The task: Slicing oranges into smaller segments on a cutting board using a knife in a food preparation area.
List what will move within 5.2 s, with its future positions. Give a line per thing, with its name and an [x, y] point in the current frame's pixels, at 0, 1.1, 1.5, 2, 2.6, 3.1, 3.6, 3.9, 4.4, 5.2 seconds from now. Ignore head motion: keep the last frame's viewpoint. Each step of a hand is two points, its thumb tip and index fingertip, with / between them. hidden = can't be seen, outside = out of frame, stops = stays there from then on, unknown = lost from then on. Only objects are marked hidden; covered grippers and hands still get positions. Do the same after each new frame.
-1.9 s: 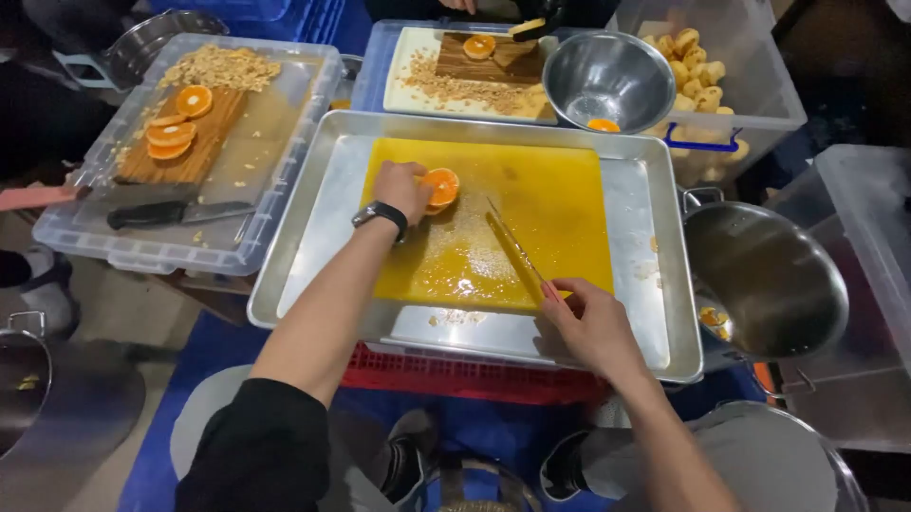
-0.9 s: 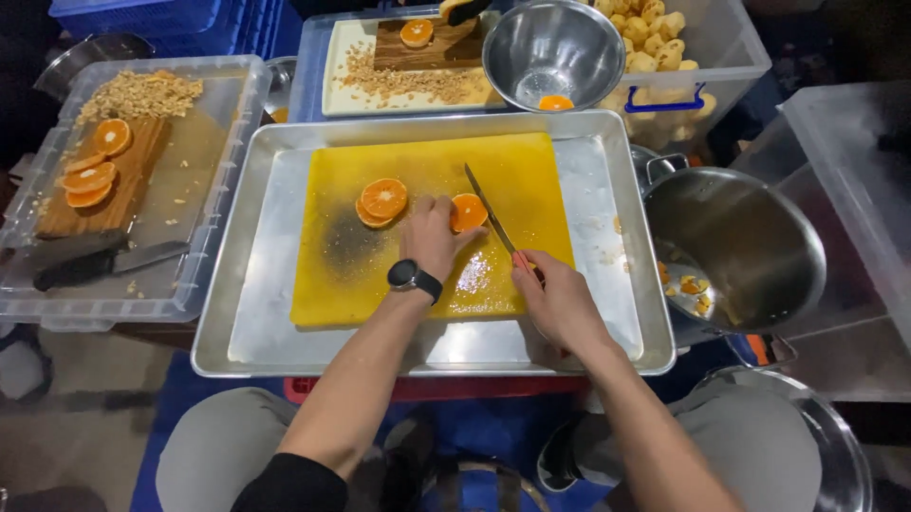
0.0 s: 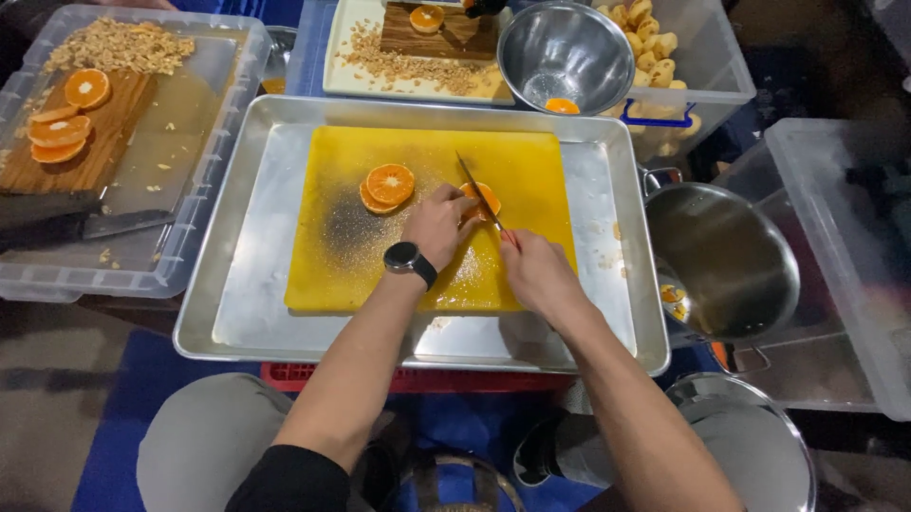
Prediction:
red-handled knife: [487, 208] [483, 223] [559, 303] [519, 244] [510, 258] [513, 263] [503, 268] [481, 223] [518, 251] [519, 254]
round orange slice: [390, 183] [390, 183] [390, 183] [390, 183] [390, 183] [390, 183] [390, 183] [390, 183] [390, 183] [469, 217]
left hand: [478, 221]/[477, 206] [476, 219]/[472, 210] [480, 226]/[491, 185] [485, 233]/[471, 195] [485, 225]/[480, 210] [487, 224]/[479, 209] [474, 227]/[470, 212] [474, 227]/[468, 212] [450, 192]/[454, 190] [470, 238]/[465, 195]
right hand: [502, 242]/[505, 237] [501, 258]/[505, 271] [582, 342]/[580, 338] [525, 278]/[523, 276] [521, 297]/[517, 298] [523, 292]/[519, 320] [519, 303]/[514, 305] [493, 253]/[493, 262] [527, 288]/[526, 290] [531, 287]/[533, 283]

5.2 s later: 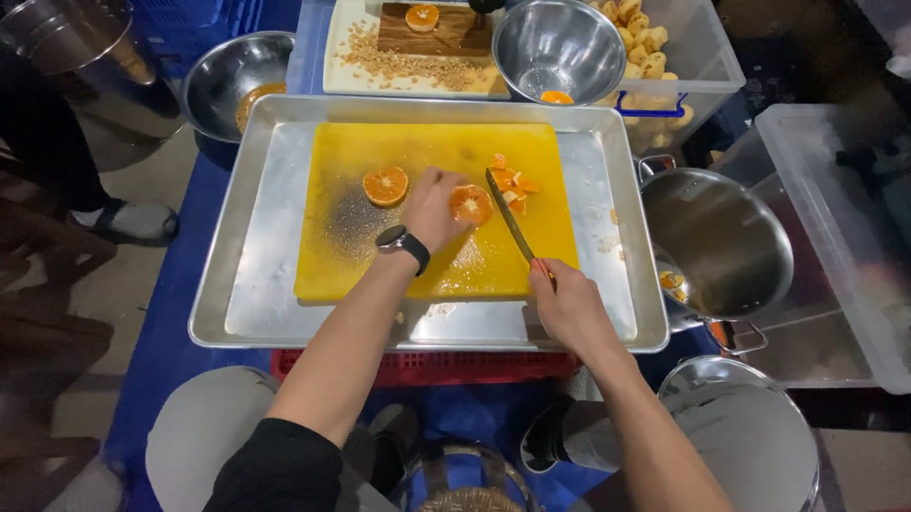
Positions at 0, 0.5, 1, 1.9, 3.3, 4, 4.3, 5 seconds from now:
red-handled knife: [520, 236] [511, 236] [475, 196] [463, 199] [509, 237] [506, 251] [502, 235] [490, 246]
left hand: [472, 226]/[465, 183] [461, 212]/[456, 189] [466, 210]/[458, 185] [460, 217]/[452, 198] [477, 223]/[463, 183] [472, 219]/[466, 193] [461, 220]/[454, 190] [458, 217]/[453, 206]
right hand: [533, 267]/[534, 264] [530, 270]/[530, 267] [489, 227]/[492, 239] [480, 229]/[483, 239] [527, 268]/[521, 275] [519, 278]/[520, 301] [519, 267]/[516, 274] [505, 277]/[510, 286]

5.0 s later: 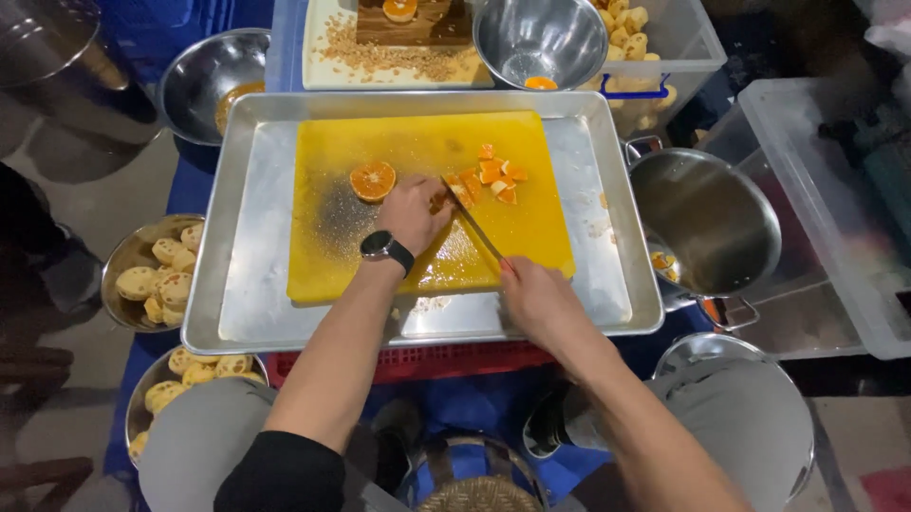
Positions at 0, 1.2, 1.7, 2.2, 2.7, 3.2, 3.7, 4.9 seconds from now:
red-handled knife: [483, 238] [486, 237] [464, 238] [461, 235] [444, 209] [452, 235] [466, 246] [471, 234]
round orange slice: [372, 179] [432, 198] [416, 196] [424, 192] [422, 192] [425, 194] [426, 194] [441, 197]
left hand: [449, 209]/[443, 199] [436, 220]/[423, 178] [427, 218]/[408, 192] [438, 210]/[412, 193] [438, 209]/[413, 190] [415, 202]/[404, 192] [403, 201]/[401, 190] [442, 216]/[437, 193]
right hand: [499, 267]/[504, 277] [503, 266]/[505, 266] [489, 273]/[490, 269] [481, 271]/[484, 270] [465, 240]/[468, 249] [472, 268]/[476, 274] [491, 272]/[491, 286] [492, 267]/[492, 271]

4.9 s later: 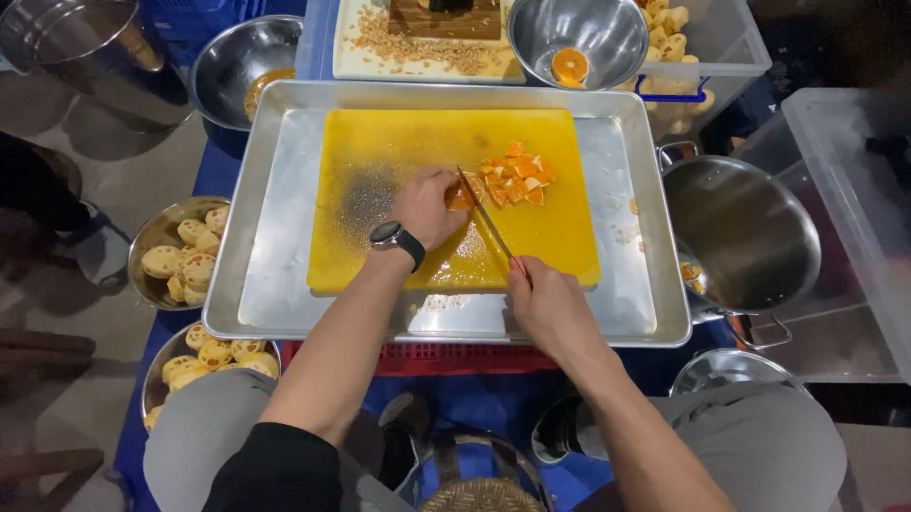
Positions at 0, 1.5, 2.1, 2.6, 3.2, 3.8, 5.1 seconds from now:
red-handled knife: [494, 232] [489, 242] [578, 193] [541, 215] [566, 203] [785, 271] [569, 221]
pile of diced orange: [517, 175] [517, 175] [517, 180] [502, 163] [508, 136] [676, 280] [676, 280]
left hand: [463, 211]/[460, 188] [452, 210]/[448, 204] [488, 160]/[473, 147] [517, 155]/[508, 147] [537, 128]/[531, 117] [720, 202]/[714, 195] [507, 195]/[505, 179]
right hand: [514, 267]/[513, 270] [509, 276]/[512, 287] [580, 226]/[575, 234] [549, 243]/[530, 252] [577, 231]/[554, 234] [785, 301]/[764, 315] [591, 252]/[584, 248]

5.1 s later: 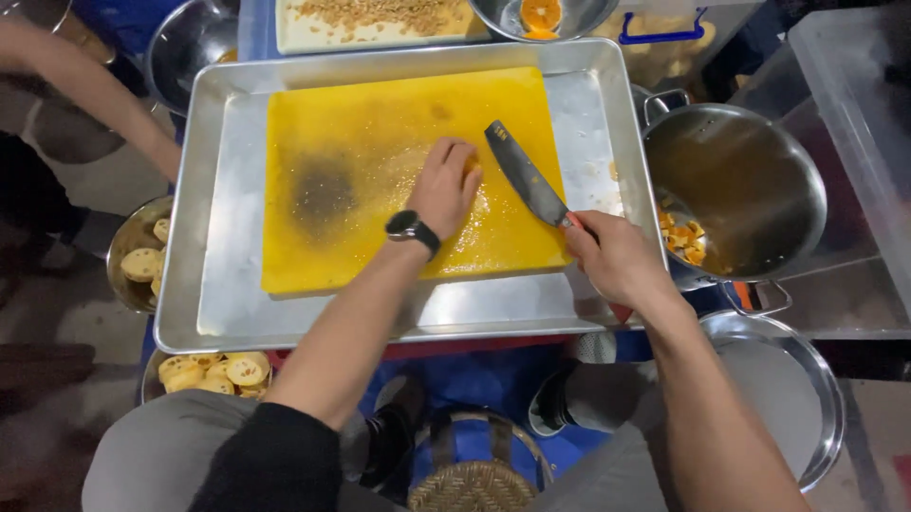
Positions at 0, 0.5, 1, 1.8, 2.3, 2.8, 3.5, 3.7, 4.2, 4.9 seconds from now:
red-handled knife: [541, 196] [537, 220] [817, 235] [607, 144] [551, 163] [550, 170] [562, 163] [561, 164] [490, 205] [476, 227]
orange end slice: [539, 34] [539, 34] [539, 34] [539, 34] [539, 34] [535, 29] outside [450, 56] [391, 162] [440, 169]
round orange slice: [539, 13] [539, 13] [539, 13] [539, 13] [550, 15] [540, 19] outside [438, 19] [382, 126] [378, 128]
left hand: [477, 170]/[474, 152] [481, 123]/[484, 109] [714, 171]/[709, 153] [543, 34]/[546, 47] [553, 51]/[538, 4] [546, 28]/outside outside [455, 35]/[425, 25] [374, 150]/[375, 166] [443, 190]/[439, 165]
right hand: [565, 231]/[561, 225] [555, 240]/[547, 266] [826, 278]/[807, 315] [623, 204]/[621, 175] [591, 217]/[585, 188] [589, 224]/[584, 193] [595, 214]/[587, 190] [593, 214]/[584, 189] [515, 251]/[514, 225] [496, 266]/[497, 254]

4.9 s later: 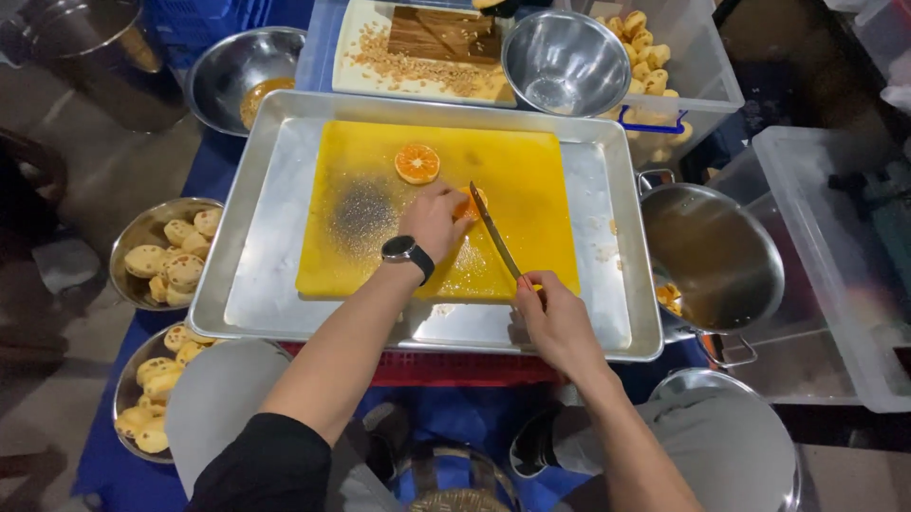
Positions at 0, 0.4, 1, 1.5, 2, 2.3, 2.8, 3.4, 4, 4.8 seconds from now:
red-handled knife: [504, 253] [486, 224] [488, 257] [489, 254] [558, 271] [526, 237] [513, 240] [519, 257] [492, 218] [501, 236]
orange end slice: [471, 203] [468, 205] [468, 205] [467, 205] [491, 202] [493, 200] [491, 200] [484, 196] [489, 199] [500, 196]
round orange slice: [417, 164] [417, 164] [417, 164] [417, 164] [417, 164] [417, 164] [417, 164] [417, 164] [417, 164] [435, 178]
left hand: [469, 222]/[467, 201] [469, 219]/[470, 197] [468, 219]/[465, 207] [464, 218]/[458, 208] [492, 222]/[478, 211] [484, 223]/[487, 185] [487, 219]/[488, 196] [490, 213]/[483, 195] [480, 220]/[476, 201] [442, 200]/[431, 153]
right hand: [520, 288]/[518, 280] [498, 248]/[496, 249] [500, 295]/[499, 295] [501, 287]/[506, 296] [563, 312]/[566, 303] [533, 267]/[530, 266] [522, 275]/[516, 282] [530, 288]/[523, 306] [501, 251]/[500, 264] [512, 269]/[508, 275]

